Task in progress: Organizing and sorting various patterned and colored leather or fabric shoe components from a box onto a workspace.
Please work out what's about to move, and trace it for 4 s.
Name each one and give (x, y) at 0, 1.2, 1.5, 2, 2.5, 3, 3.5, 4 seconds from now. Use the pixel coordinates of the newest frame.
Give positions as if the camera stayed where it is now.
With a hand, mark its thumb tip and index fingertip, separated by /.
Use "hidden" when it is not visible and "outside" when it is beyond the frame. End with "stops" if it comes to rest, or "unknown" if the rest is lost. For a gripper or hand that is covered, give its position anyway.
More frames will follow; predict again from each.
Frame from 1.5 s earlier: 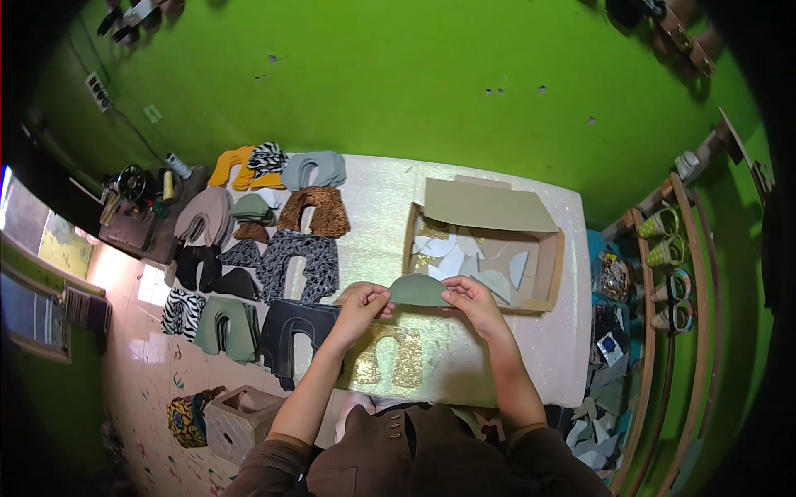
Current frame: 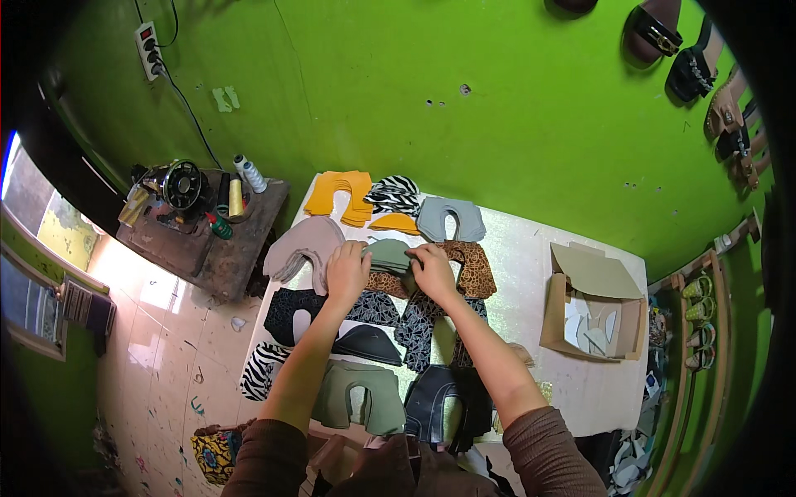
green semicircular fabric pieces: (389, 255) (417, 258) stops
zebra-print fabric piece: (593, 330) (593, 330) (593, 330) (581, 335) (623, 335) (612, 318) (592, 313) (589, 316)
zebra-print fabric piece: (605, 339) (605, 339) hidden hidden hidden hidden (587, 338) (607, 324)
left hand: (368, 255)/(365, 247) (578, 345)/(575, 342) (583, 326)/(582, 321) (571, 323)/(570, 320) (588, 325)/(585, 318) (581, 310)/(576, 308) (562, 313)/(557, 304) (559, 318)/(556, 311)
right hand: (417, 262)/(412, 254) (600, 348)/(596, 344) (590, 328)/(587, 320) (574, 334)/(568, 320) (610, 327)/(609, 326) (605, 314)/(596, 305) (577, 335)/(578, 321) (611, 320)/(611, 308)

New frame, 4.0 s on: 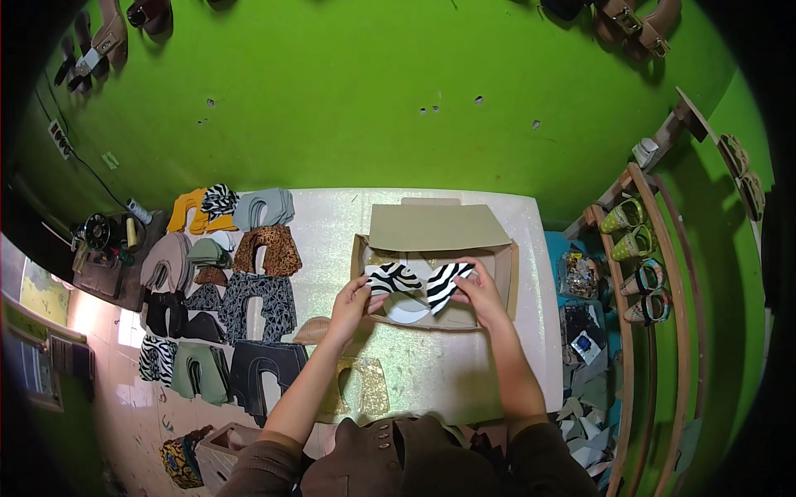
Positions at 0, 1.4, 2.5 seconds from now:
zebra-print fabric piece: (393, 278) (412, 276) (412, 303)
zebra-print fabric piece: (445, 285) (412, 278) (410, 300)
white-backed zebra-print fabric piece: hidden (475, 277) (411, 298)
left hand: (367, 286)/(371, 278) (393, 283)/(396, 278) (402, 301)/(404, 292)
right hand: (454, 279)/(457, 264) (465, 291)/(472, 273) (415, 316)/(412, 275)

